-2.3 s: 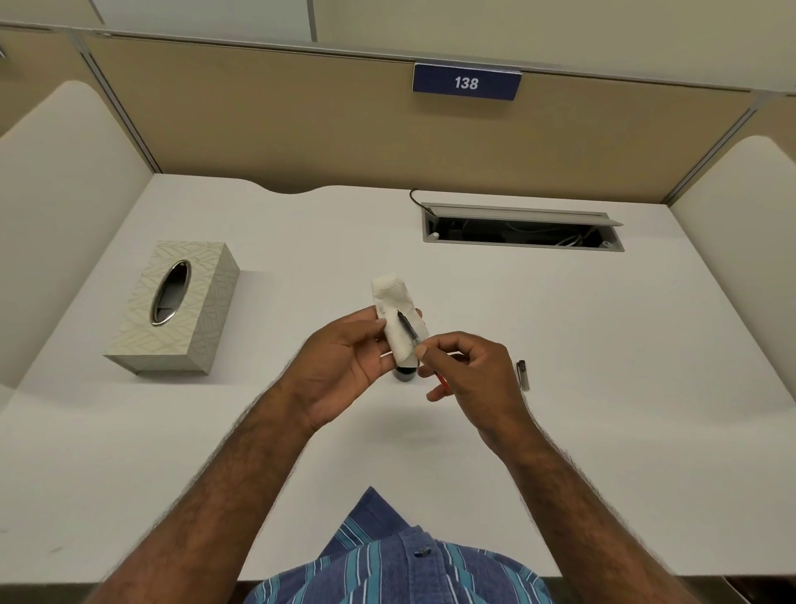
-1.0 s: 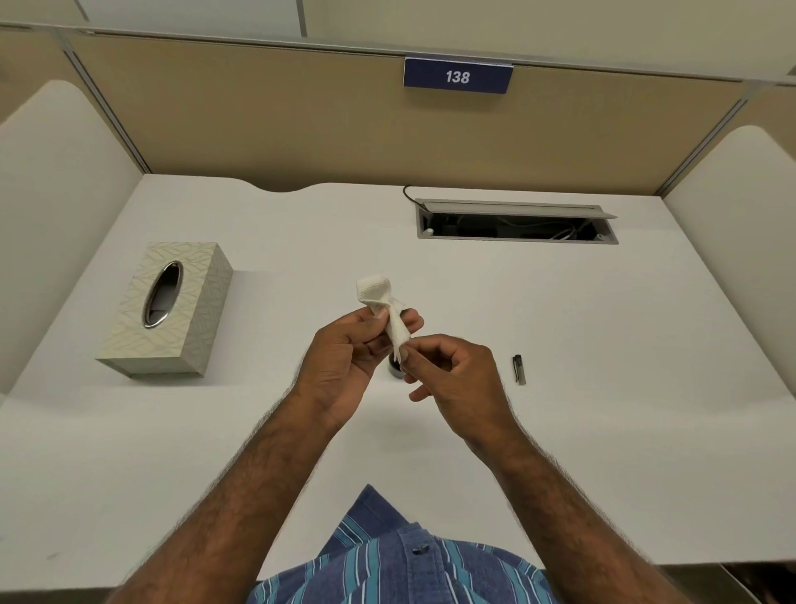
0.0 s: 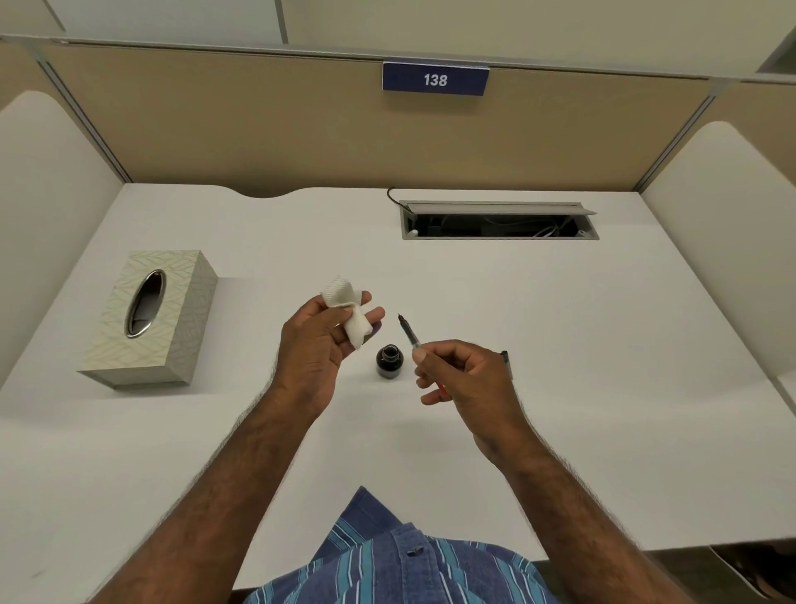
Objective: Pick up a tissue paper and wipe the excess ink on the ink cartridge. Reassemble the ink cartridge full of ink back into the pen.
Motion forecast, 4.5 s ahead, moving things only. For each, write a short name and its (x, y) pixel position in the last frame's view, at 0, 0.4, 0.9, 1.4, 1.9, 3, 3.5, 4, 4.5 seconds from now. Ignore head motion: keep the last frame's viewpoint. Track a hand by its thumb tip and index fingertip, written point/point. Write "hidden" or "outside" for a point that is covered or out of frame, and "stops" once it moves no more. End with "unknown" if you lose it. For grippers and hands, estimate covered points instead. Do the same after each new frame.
white tissue paper: (350, 311) (370, 344) (384, 348) (397, 352) (409, 356) (399, 333) hidden hidden hidden
pen nib section with red-ended ink cartridge: (415, 342) (432, 334) (439, 328) (445, 334) (443, 335) (429, 312) (436, 318) stops
silver patterned pen barrel: hidden hidden hidden (481, 371) (477, 371) (466, 361) (462, 359) (460, 350) (457, 348)
left hand: (349, 315)/(355, 293) (375, 334)/(394, 332) (440, 328)/(447, 332) (437, 323)/(446, 327) (436, 323)/(442, 329) (425, 298)/(425, 305) (437, 305)/(432, 313) (448, 317)/(444, 324) (447, 316)/(445, 324)
right hand: (421, 353)/(418, 355) (435, 344)/(432, 346) (447, 343)/(444, 345) (485, 358)/(484, 363) (476, 378)/(481, 379) (474, 376)/(475, 376) (469, 370)/(470, 369) (466, 359)/(469, 360) (465, 354)/(463, 349)

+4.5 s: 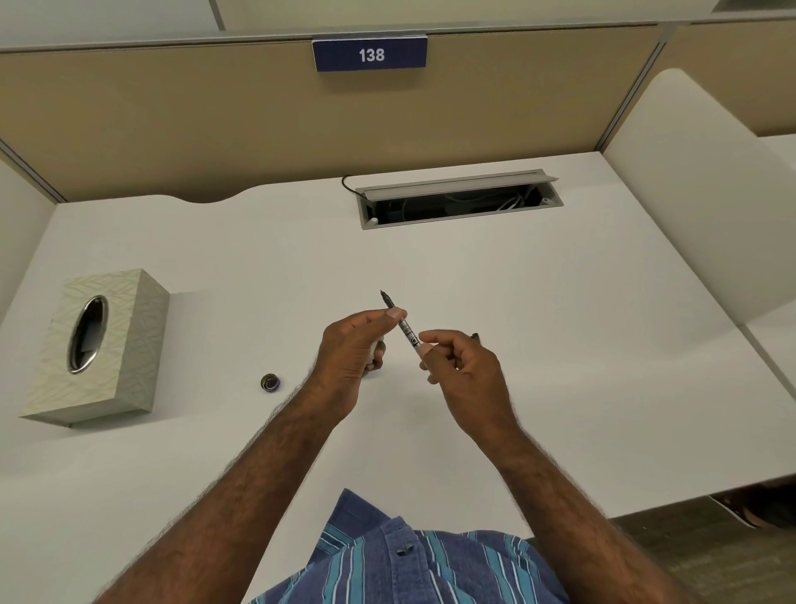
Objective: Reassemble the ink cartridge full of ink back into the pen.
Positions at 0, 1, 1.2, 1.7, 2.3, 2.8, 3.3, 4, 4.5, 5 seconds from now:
silver patterned pen barrel: (415, 342) (419, 336) (420, 336) (418, 337) (414, 342) (414, 344) (417, 348) (415, 345) (419, 353) (420, 359)
right hand: (425, 347)/(422, 342) (427, 342)/(423, 343) (422, 343)/(426, 338) (424, 338)/(417, 345) (423, 340)/(413, 351) (419, 344)/(415, 348) (423, 341)/(415, 346) (419, 342)/(411, 349) (430, 348)/(407, 362) (416, 351)/(420, 353)

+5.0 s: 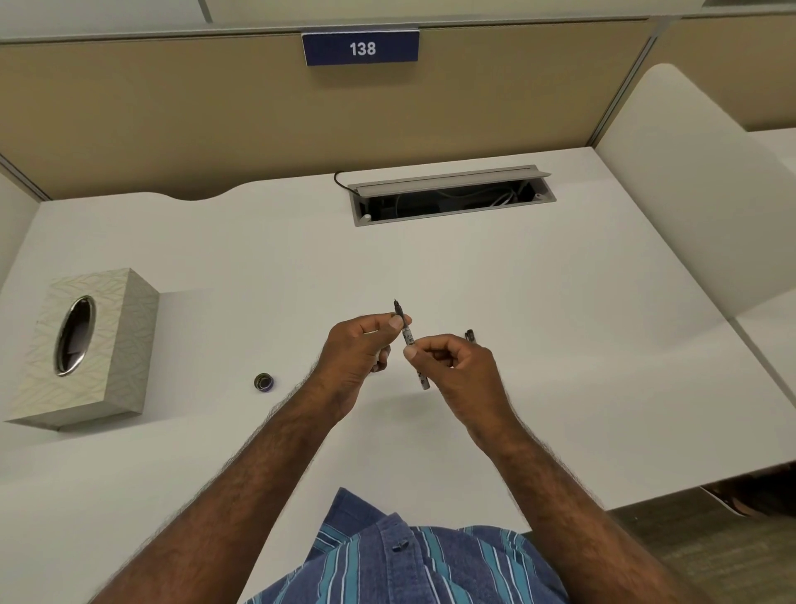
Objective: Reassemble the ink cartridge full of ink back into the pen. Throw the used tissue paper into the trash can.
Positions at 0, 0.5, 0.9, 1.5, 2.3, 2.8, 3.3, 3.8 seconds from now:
white tissue paper: hidden hidden hidden hidden (360, 386) (298, 458) outside outside
pen nib section with red-ended ink cartridge: (400, 314) (419, 319) (425, 327) (419, 331) (418, 333) (418, 333) (418, 333) hidden
silver patterned pen barrel: (415, 356) (431, 351) (431, 345) (429, 350) stops
left hand: (399, 318)/(409, 322) (383, 322)/(397, 321) (373, 328)/(388, 326) (364, 333)/(380, 330) (355, 369)/(370, 353) (279, 450)/(289, 428) outside outside
right hand: (411, 349)/(415, 351) (428, 345)/(428, 352) (433, 351)/(439, 369) (432, 351)/(437, 368) (401, 379)/(408, 364) (308, 466)/(297, 449) outside outside

